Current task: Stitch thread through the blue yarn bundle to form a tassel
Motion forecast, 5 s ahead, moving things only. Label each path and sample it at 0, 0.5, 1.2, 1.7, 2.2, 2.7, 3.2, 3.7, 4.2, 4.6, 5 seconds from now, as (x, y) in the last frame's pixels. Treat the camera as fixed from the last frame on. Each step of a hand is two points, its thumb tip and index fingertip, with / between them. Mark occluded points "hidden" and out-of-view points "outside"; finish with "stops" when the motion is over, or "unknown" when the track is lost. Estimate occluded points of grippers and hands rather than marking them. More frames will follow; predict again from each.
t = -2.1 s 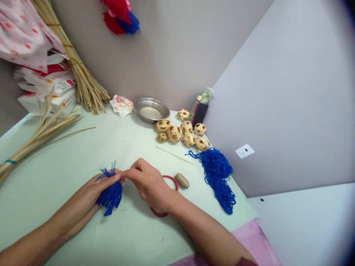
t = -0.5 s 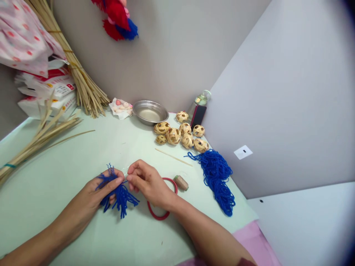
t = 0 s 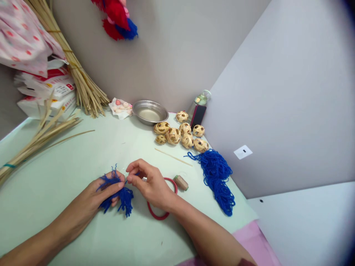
left hand: (126, 181)/(124, 184) (123, 177)/(119, 185) (124, 178)/(121, 186) (126, 178)/(122, 185) (127, 178)/(122, 185) (126, 178)/(124, 182) (123, 176)/(120, 181) (129, 182)/(124, 181) (125, 179)/(121, 186) (126, 180)/(124, 174) (127, 179)/(124, 181)
right hand: (125, 178)/(127, 174) (132, 180)/(117, 181) (122, 174)/(129, 178) (117, 183)/(128, 181) (115, 188)/(125, 184) (119, 189)/(125, 184) (116, 192)/(125, 187) (120, 189)/(126, 182) (118, 193)/(126, 185) (121, 185)/(127, 180) (123, 176)/(131, 175)

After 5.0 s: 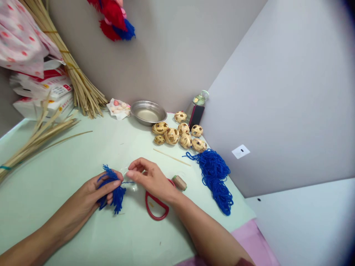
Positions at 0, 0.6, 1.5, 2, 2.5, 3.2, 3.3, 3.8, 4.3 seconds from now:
left hand: (125, 179)/(122, 181) (121, 177)/(122, 183) (127, 184)/(123, 189) (119, 174)/(116, 175) (124, 180)/(121, 185) (121, 180)/(119, 185) (120, 177)/(117, 184) (119, 178)/(114, 185) (121, 176)/(117, 184)
right hand: (120, 177)/(129, 175) (122, 180)/(127, 180) (123, 182)/(127, 184) (120, 175)/(129, 177) (117, 179)/(126, 184) (114, 194)/(122, 187) (112, 194)/(123, 186) (107, 199)/(120, 189) (124, 179)/(118, 180)

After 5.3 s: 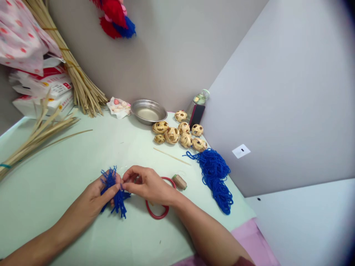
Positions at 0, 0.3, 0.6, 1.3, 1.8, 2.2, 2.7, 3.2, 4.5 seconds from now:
blue yarn tassel: (114, 191) (114, 191) (117, 194) (117, 198) (112, 188) stops
left hand: (126, 182)/(120, 190) (125, 183)/(119, 189) (126, 186)/(121, 190) (132, 186)/(127, 194) (122, 175)/(121, 180) (123, 177)/(120, 182) stops
right hand: (121, 187)/(125, 185) (124, 190)/(126, 183) (127, 182)/(130, 176) (124, 170)/(129, 173) (122, 180)/(128, 179) (119, 176)/(128, 178) (118, 180)/(128, 178) (117, 186)/(127, 180) (114, 193)/(125, 191)

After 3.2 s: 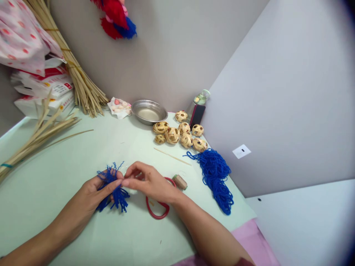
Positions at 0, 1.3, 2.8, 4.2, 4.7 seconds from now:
left hand: (125, 178)/(122, 181) (124, 178)/(122, 182) (127, 180)/(120, 186) (119, 173)/(120, 177) (125, 178)/(122, 181)
right hand: (118, 185)/(128, 180) (115, 193)/(126, 190) (112, 190)/(124, 184) (119, 190)/(127, 186) (113, 185)/(127, 181)

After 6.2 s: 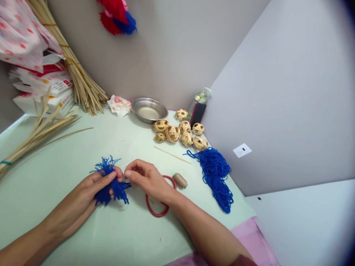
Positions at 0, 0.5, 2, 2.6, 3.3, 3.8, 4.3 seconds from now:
left hand: (119, 171)/(121, 177) (117, 170)/(120, 176) (122, 175)/(120, 181) (124, 179)/(120, 184) (123, 176)/(122, 176) (117, 170)/(117, 173) (120, 171)/(119, 178)
right hand: (117, 177)/(126, 176) (121, 181)/(123, 184) (116, 176)/(127, 179) (121, 187)/(123, 183) (123, 182)/(125, 179) (115, 187)/(124, 179) (130, 173)/(120, 175)

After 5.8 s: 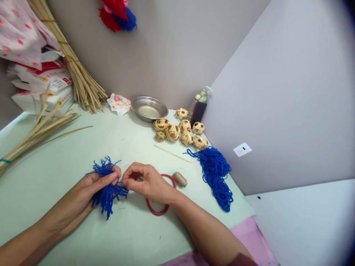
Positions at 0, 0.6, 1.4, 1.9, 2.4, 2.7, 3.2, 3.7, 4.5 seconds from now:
left hand: (121, 173)/(120, 176) (124, 175)/(123, 175) (123, 174)/(121, 176) (122, 173)/(120, 175) (127, 181)/(120, 184) (122, 172)/(122, 176) (124, 177)/(119, 182) (122, 174)/(117, 181) (125, 179)/(119, 182)
right hand: (119, 186)/(125, 185) (128, 162)/(132, 167) (131, 160)/(133, 158) unknown

